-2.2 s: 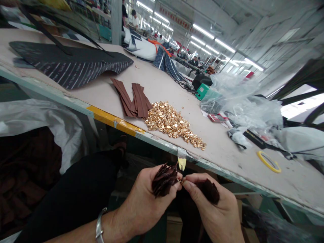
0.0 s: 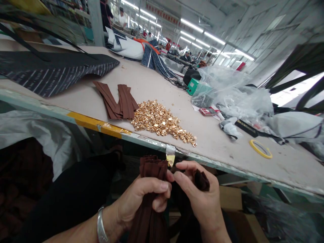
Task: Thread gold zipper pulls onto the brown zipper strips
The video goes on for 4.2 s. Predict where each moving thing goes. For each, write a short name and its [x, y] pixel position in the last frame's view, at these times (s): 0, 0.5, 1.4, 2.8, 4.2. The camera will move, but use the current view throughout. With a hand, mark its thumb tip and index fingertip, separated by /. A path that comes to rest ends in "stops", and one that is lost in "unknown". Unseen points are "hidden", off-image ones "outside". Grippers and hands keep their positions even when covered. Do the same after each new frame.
thick bundle of brown zipper strips: [153, 173] [150, 170] [152, 169] [154, 158] [154, 158]
thin bundle of brown zipper strips: [201, 181] [201, 181] [189, 184] [188, 166] [190, 167]
left hand: [168, 187]/[169, 196] [169, 173]/[166, 178] [170, 172]/[162, 185] [171, 164]/[170, 174] [171, 162]/[162, 171]
right hand: [177, 173]/[175, 169] [178, 174]/[178, 179] [169, 178]/[171, 181] [173, 163]/[177, 172] [174, 163]/[177, 171]

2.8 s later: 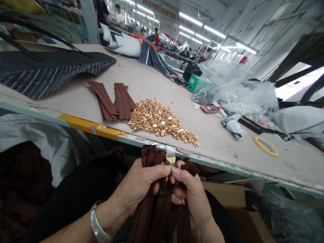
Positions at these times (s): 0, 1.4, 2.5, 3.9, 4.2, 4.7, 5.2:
thick bundle of brown zipper strips: [153, 162] [153, 162] [149, 162] [150, 170] [148, 172] [149, 177] [147, 174]
thin bundle of brown zipper strips: [190, 169] [192, 170] [189, 164] [207, 177] [187, 180] [195, 179] [200, 185]
gold zipper pull: hidden hidden hidden hidden [167, 173] [169, 170] [171, 166]
left hand: [172, 168]/[170, 179] [171, 165]/[161, 176] [167, 159]/[163, 175] [168, 178]/[165, 182] [166, 183]/[163, 186] [168, 191]/[165, 191] [172, 190]/[163, 183]
right hand: [173, 167]/[179, 176] [175, 166]/[178, 175] [175, 154]/[177, 164] [186, 167]/[185, 167] [169, 172]/[168, 171] [167, 172]/[170, 171] [174, 180]/[175, 186]

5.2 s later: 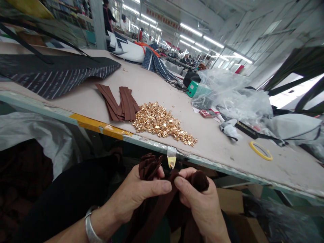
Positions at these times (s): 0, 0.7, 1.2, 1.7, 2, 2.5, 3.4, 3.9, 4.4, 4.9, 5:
thick bundle of brown zipper strips: [150, 171] [153, 170] [154, 163] [155, 160] [155, 157] [153, 158] [155, 166] [151, 163] [154, 167] stops
thin bundle of brown zipper strips: [199, 182] [191, 186] [193, 173] [190, 169] [190, 166] [189, 163] [202, 149] [185, 142] [191, 182] [186, 181] [187, 176]
left hand: [173, 185]/[165, 179] [172, 173]/[161, 188] [173, 172]/[173, 181] [174, 170]/[173, 178] [175, 167]/[173, 174] [171, 158]/[163, 175] [172, 174]/[168, 180] [168, 169]/[165, 179] [171, 173]/[169, 180] [172, 169]/[170, 171] [173, 174]/[170, 172]
right hand: [175, 177]/[176, 183] [171, 180]/[173, 184] [176, 171]/[179, 181] [174, 168]/[177, 178] [174, 165]/[176, 174] [175, 156]/[177, 168] [184, 144]/[187, 148] [179, 141]/[183, 149] [175, 175]/[172, 175] [174, 171]/[169, 162] [173, 168]/[171, 160]

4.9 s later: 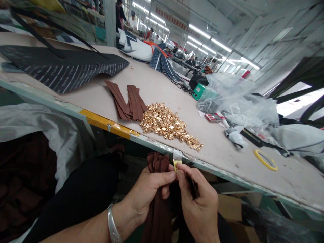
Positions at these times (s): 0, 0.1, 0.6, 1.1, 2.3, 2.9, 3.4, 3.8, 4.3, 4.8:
thick bundle of brown zipper strips: [158, 167] [159, 169] [164, 177] [160, 173] [159, 164] [162, 162] [163, 159] [163, 159] [162, 163] [162, 160]
thin bundle of brown zipper strips: [192, 186] [193, 181] [197, 190] [200, 192] [196, 176] [195, 174] [195, 174] [195, 173] [198, 173] [192, 150]
left hand: [178, 173]/[175, 174] [179, 178]/[176, 176] [181, 204]/[179, 195] [182, 181]/[172, 186] [177, 175]/[174, 184] [178, 175]/[176, 184] [177, 175]/[178, 185] [179, 174]/[178, 181] [178, 168]/[169, 181] [181, 162]/[177, 169]
right hand: [179, 175]/[175, 165] [179, 171]/[177, 163] [173, 181]/[175, 189] [178, 183]/[178, 185] [181, 176]/[182, 186] [180, 172]/[180, 180] [180, 174]/[181, 180] [180, 173]/[180, 182] [181, 167]/[182, 176] [185, 147]/[188, 155]

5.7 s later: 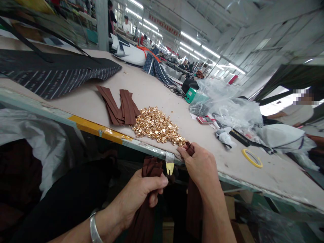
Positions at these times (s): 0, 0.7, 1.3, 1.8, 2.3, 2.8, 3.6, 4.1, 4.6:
thin bundle of brown zipper strips: [190, 150] [188, 190] [187, 188] [191, 189] [197, 194] [199, 190] [190, 193] [191, 180] [188, 176]
gold zipper pull: hidden [169, 178] [169, 172] stops
left hand: [168, 179]/[163, 185] [170, 178]/[168, 189] [169, 173]/[167, 178] [169, 174]/[167, 176] [170, 190]/[167, 192] [166, 176]/[161, 184] [171, 180]/[164, 190] [169, 176]/[163, 191] [171, 174]/[169, 185]
right hand: [181, 149]/[184, 153] [171, 184]/[168, 188] [171, 180]/[169, 173] [175, 177]/[171, 167] [175, 183]/[173, 175] [177, 183]/[174, 186] [170, 188]/[171, 189] [176, 176]/[180, 183] [174, 173]/[177, 183]

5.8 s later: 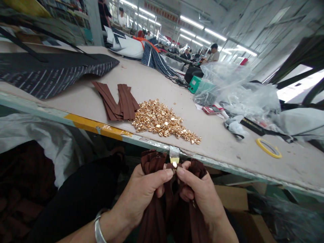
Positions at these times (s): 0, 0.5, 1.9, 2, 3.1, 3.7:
thin bundle of brown zipper strips: [197, 169] [196, 166] [189, 155] [192, 157] [188, 139] [189, 175]
left hand: [172, 170]/[165, 181] [177, 168]/[168, 182] [176, 164]/[171, 170] [177, 165]/[173, 170] [169, 170]/[166, 179] [168, 179]/[165, 183]
right hand: [178, 167]/[182, 177] [177, 165]/[182, 174] [174, 149]/[175, 162] [176, 152]/[176, 165] [177, 137]/[181, 142] [170, 171]/[175, 173]

